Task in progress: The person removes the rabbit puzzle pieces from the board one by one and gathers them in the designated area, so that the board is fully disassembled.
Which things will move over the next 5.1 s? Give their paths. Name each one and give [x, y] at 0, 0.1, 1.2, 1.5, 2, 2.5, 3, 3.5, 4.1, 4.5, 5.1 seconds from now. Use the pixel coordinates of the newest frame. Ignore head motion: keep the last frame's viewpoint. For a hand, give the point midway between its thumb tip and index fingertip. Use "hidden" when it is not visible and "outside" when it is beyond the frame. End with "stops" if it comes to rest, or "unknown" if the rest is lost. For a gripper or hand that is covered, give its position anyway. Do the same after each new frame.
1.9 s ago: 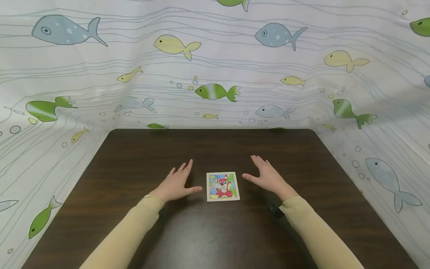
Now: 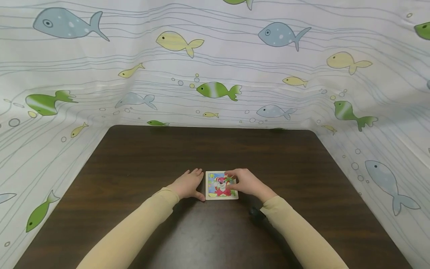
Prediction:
right hand: [222, 182] [221, 182] [211, 180] [207, 180] [207, 179] [206, 181] [206, 180] [206, 180] [205, 180] [206, 179] [207, 174]

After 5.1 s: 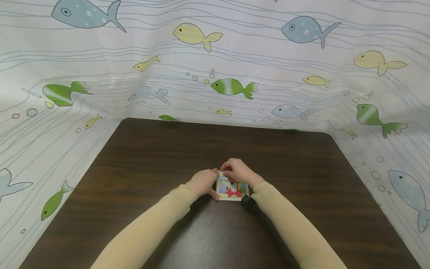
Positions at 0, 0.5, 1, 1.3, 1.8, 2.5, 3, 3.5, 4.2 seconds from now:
blue puzzle piece with yellow sun: [222, 176] [223, 176] [230, 173] [235, 174] [244, 173] [253, 174] stops
right hand: [218, 174] [219, 172] [226, 171] [232, 171] [241, 170] [251, 171] stops

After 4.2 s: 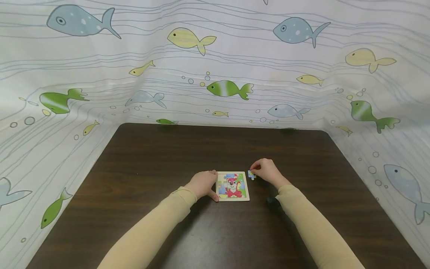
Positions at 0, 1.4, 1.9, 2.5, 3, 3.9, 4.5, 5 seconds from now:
right hand: [248, 172] [232, 172] [224, 177] [222, 180] [222, 181] [222, 180] stops

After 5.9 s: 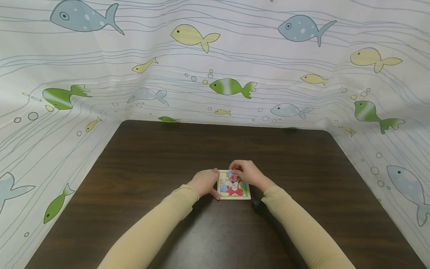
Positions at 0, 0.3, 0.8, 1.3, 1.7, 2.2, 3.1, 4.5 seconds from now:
blue and red puzzle piece: [232, 174] [233, 174] [242, 172] [254, 172] [262, 172] [268, 174] stops
right hand: [227, 173] [230, 172] [239, 170] [251, 170] [259, 170] [265, 172] [264, 173] [255, 169]

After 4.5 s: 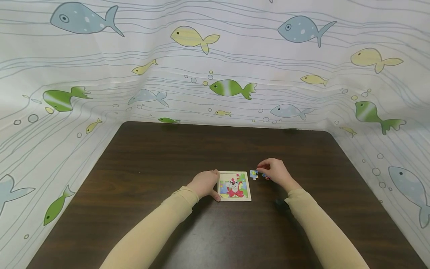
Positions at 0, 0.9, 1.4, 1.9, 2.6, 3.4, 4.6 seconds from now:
right hand: [255, 170] [238, 178] [237, 179] [236, 180] [238, 179] [238, 177] [236, 175]

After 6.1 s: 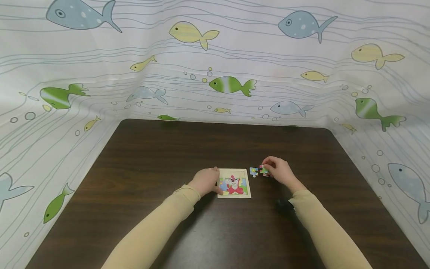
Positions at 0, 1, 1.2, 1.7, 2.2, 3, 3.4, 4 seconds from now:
green corner puzzle piece: [264, 170] [281, 174] stops
right hand: [261, 167] [279, 171] [280, 171] [280, 172] [274, 167] [246, 170] [230, 174] [219, 181]

